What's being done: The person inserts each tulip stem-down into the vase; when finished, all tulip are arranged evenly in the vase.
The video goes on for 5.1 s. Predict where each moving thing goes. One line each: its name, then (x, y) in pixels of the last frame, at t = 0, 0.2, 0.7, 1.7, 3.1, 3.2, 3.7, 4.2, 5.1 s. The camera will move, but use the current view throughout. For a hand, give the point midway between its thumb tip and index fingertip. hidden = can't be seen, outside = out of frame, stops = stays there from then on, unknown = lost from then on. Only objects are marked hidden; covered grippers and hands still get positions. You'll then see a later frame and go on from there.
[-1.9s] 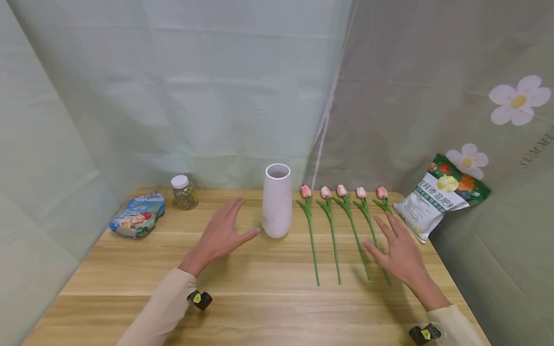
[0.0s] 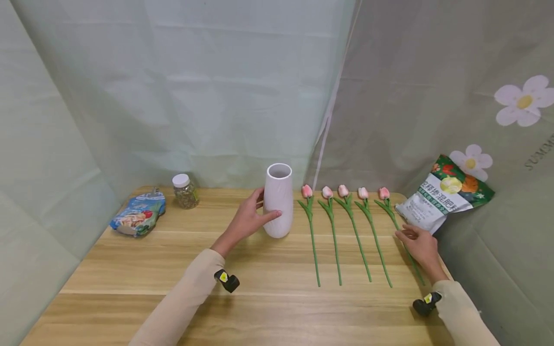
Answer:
pink tulip with green stem: (400, 233) (400, 233) (399, 233) (404, 226) (398, 190) (397, 186) (388, 175) (383, 165) (383, 145)
right hand: (392, 228) (392, 228) (391, 231) (395, 225) (389, 192) (388, 189) (378, 176) (370, 168) (366, 148)

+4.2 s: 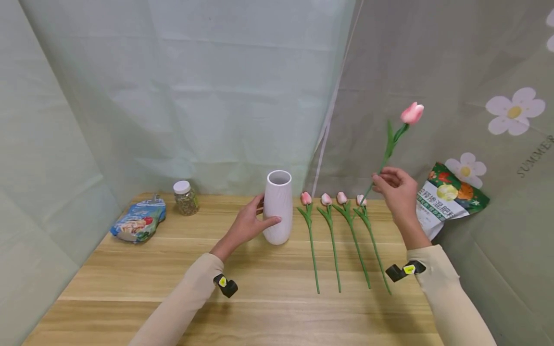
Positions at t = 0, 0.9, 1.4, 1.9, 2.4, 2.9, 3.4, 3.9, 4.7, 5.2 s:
pink tulip with green stem: (380, 170) (379, 151) (377, 138) (360, 136) (338, 144) (324, 155) (313, 161) (302, 166) (284, 172) (284, 172)
right hand: (368, 174) (364, 154) (361, 142) (343, 139) (322, 147) (309, 159) (298, 164) (287, 173) (282, 176) (296, 181)

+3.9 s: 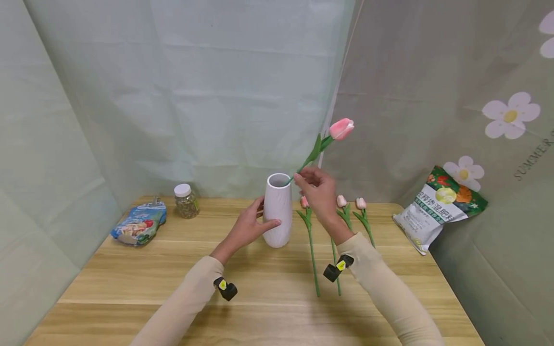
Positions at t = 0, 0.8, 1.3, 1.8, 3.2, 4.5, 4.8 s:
pink tulip with green stem: (302, 168) (284, 174) stops
right hand: (287, 175) (282, 179) (296, 184) (322, 195) (366, 227) (364, 237) (366, 237)

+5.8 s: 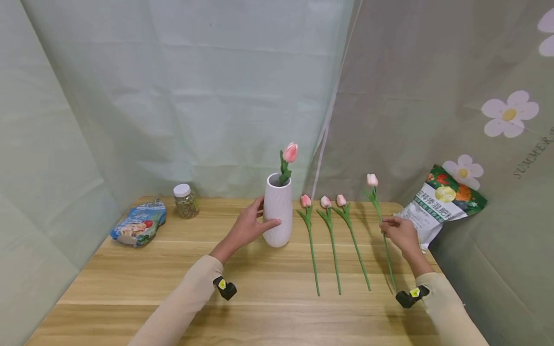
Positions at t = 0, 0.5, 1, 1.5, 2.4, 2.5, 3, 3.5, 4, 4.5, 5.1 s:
pale pink tulip with green stem: (383, 229) (384, 215) (384, 201) (384, 189) (383, 171) (381, 168) (376, 159) (373, 147) (369, 138) (360, 137) (340, 148)
right hand: (373, 223) (375, 210) (375, 199) (375, 188) (371, 171) (370, 169) (362, 161) (359, 149) (354, 140) (345, 140) (324, 151)

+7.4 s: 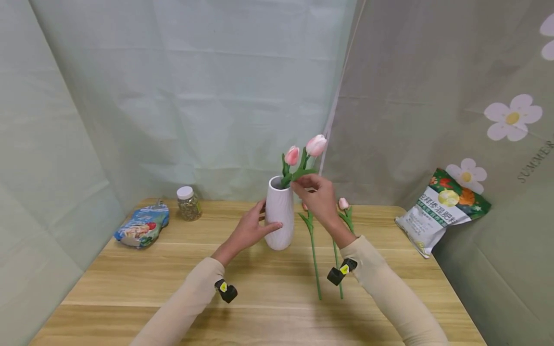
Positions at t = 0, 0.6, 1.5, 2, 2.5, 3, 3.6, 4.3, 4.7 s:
light pink tulip with green stem: (351, 225) (351, 225) (351, 225) (351, 225) (351, 225) (351, 225) (351, 225) (356, 242) (357, 242)
right hand: (284, 183) (284, 183) (315, 194) (335, 209) (344, 222) (348, 231) (346, 234) stops

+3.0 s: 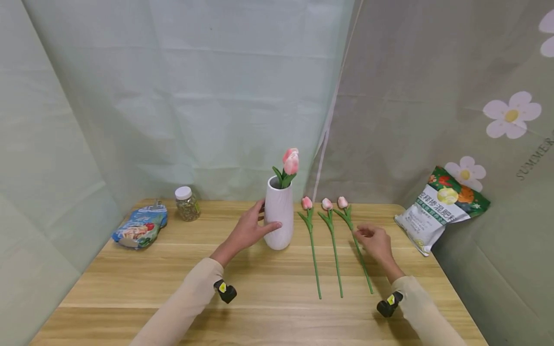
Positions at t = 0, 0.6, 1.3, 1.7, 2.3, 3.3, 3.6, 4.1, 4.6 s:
light pink tulip with green stem: (357, 243) (357, 243) (356, 242) (357, 241) (359, 236) (363, 216) (364, 209) (362, 198) (361, 191)
right hand: (347, 230) (346, 233) (345, 235) (346, 235) (348, 231) (353, 211) (355, 205) (353, 194) (351, 187)

